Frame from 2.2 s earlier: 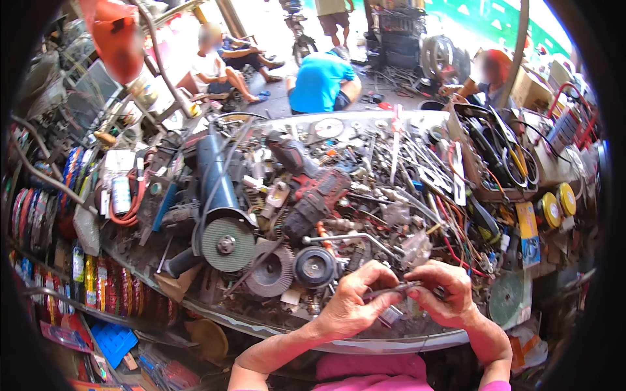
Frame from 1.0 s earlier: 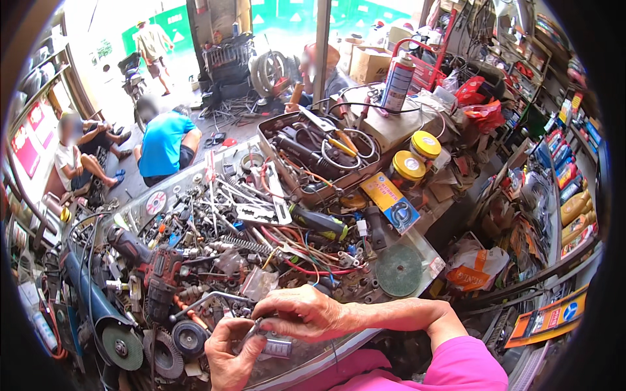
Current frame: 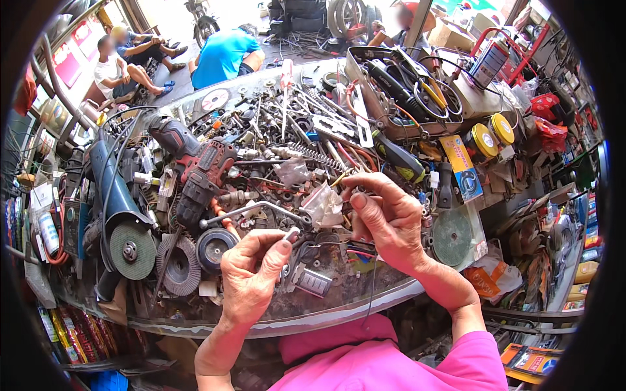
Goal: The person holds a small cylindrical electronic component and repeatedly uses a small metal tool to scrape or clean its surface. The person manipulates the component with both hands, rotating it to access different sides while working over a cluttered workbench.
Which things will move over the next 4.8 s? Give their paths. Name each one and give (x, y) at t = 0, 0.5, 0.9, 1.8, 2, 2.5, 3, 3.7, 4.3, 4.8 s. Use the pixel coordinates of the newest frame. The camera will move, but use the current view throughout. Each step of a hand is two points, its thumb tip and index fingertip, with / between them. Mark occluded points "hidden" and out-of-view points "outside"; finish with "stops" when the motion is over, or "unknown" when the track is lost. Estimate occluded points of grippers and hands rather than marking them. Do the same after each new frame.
small metal ratchet wrench: (286, 241) (294, 258) (299, 263) (302, 265) (307, 262) (272, 249) (276, 246) (287, 256) (302, 242) (294, 239)
left hand: (289, 244)/(290, 236) (308, 259)/(307, 244) (317, 267)/(318, 250) (316, 267)/(308, 257) (316, 267)/(306, 257) (289, 251)/(277, 236) (265, 247)/(277, 251) (274, 251)/(279, 247) (298, 253)/(288, 244) (293, 252)/(280, 240)
right hand: (356, 200)/(346, 182) (325, 253)/(318, 235) (324, 266)/(322, 248) (327, 261)/(327, 246) (335, 257)/(331, 241) (355, 212)/(358, 229) (350, 208)/(360, 216) (334, 225)/(343, 226) (336, 244)/(318, 218) (349, 261)/(316, 231)

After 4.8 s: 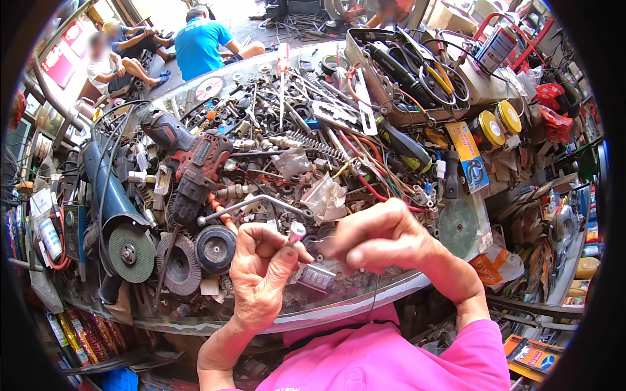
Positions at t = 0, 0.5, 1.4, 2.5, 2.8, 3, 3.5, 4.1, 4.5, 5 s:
small metal ratchet wrench: (293, 238) (300, 245) (361, 283) (390, 204) (364, 207) (355, 204) (329, 196) (317, 190) (322, 189) (250, 205)
metal fitting with blue end: hidden hidden (441, 156) (441, 156) (441, 156) (450, 175) (440, 166) stops
left hand: (292, 251)/(278, 238) (295, 253)/(277, 244) (360, 287)/(352, 279) (391, 211)/(390, 191) (365, 211)/(368, 197) (363, 202)/(362, 192) (344, 196)/(335, 188) (330, 193)/(327, 184) (334, 193)/(332, 185) (260, 210)/(263, 191)
right hand: (350, 261)/(315, 230) (361, 261)/(318, 220) (372, 292)/(381, 271) (437, 216)/(428, 195) (440, 210)/(434, 194) (460, 184)/(458, 166) (425, 217)/(417, 195) (437, 223)/(429, 211) (435, 203)/(432, 188) (442, 208)/(442, 194)

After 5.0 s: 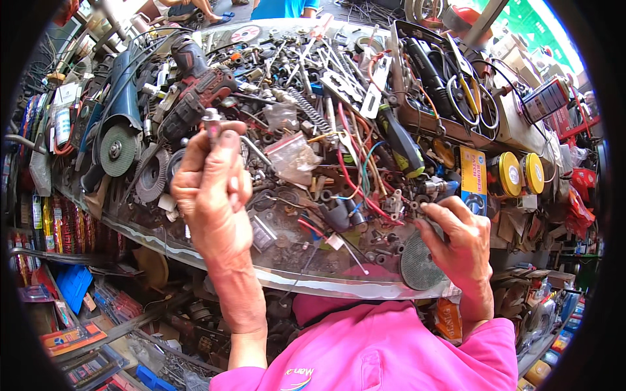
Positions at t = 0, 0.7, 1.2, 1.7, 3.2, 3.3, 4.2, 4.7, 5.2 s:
small metal ratchet wrench: (212, 129) (133, 146) (184, 178) (166, 171) (185, 167) (192, 159) (260, 164) (262, 178) (210, 156)
round black horn with silver center: (178, 164) (178, 164) (193, 171) (180, 156) stops
left hand: (218, 135)/(231, 122) (126, 153)/(148, 143) (199, 197)/(180, 165) (182, 177)/(170, 161) (200, 174)/(197, 159) (198, 167)/(202, 156) (256, 170)/(252, 163) (262, 185)/(251, 174) (205, 163)/(201, 155)
right hand: (421, 226)/(427, 211) (270, 277)/(256, 248) (264, 238)/(242, 209) (253, 223)/(243, 198) (316, 135)/(338, 127) (314, 135)/(338, 128) (292, 158)/(317, 145) (298, 174)/(314, 141) (307, 163)/(322, 155)

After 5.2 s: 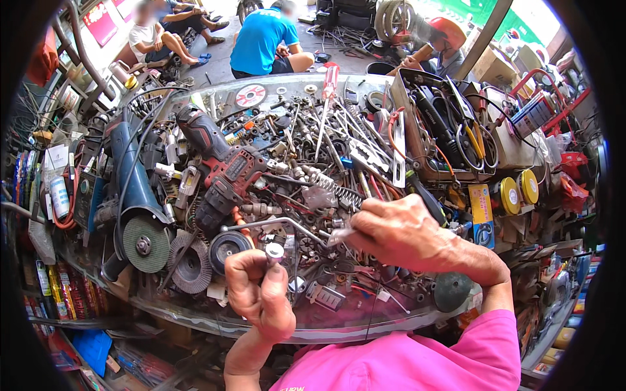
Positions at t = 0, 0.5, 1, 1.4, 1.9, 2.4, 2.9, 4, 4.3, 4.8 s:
small metal ratchet wrench: (273, 258) (265, 248) (284, 245) (283, 237) (303, 257) (339, 273) (339, 276) (340, 278) (345, 287) (353, 306)
small chrome socket: hidden hidden hidden hidden (346, 249) (367, 279) (372, 278) (370, 284) (377, 284) (373, 290)
small clear zip bag: (341, 235) (363, 157) stops
left hand: (271, 266)/(262, 258) (263, 257)/(260, 248) (280, 258)/(279, 249) (279, 248)/(279, 244) (323, 262)/(314, 245) (357, 279)/(348, 269) (358, 284)/(353, 270) (358, 282)/(351, 277) (362, 290)/(358, 278) (365, 302)/(366, 281)
right hand: (352, 239)/(364, 229) (371, 174)/(381, 154) (348, 237)/(345, 223) (348, 234)/(344, 220) (357, 257)/(344, 245) (371, 287)/(364, 268) (377, 289)/(368, 267) (368, 302)/(369, 287) (377, 289)/(373, 272) (383, 284)/(372, 301)

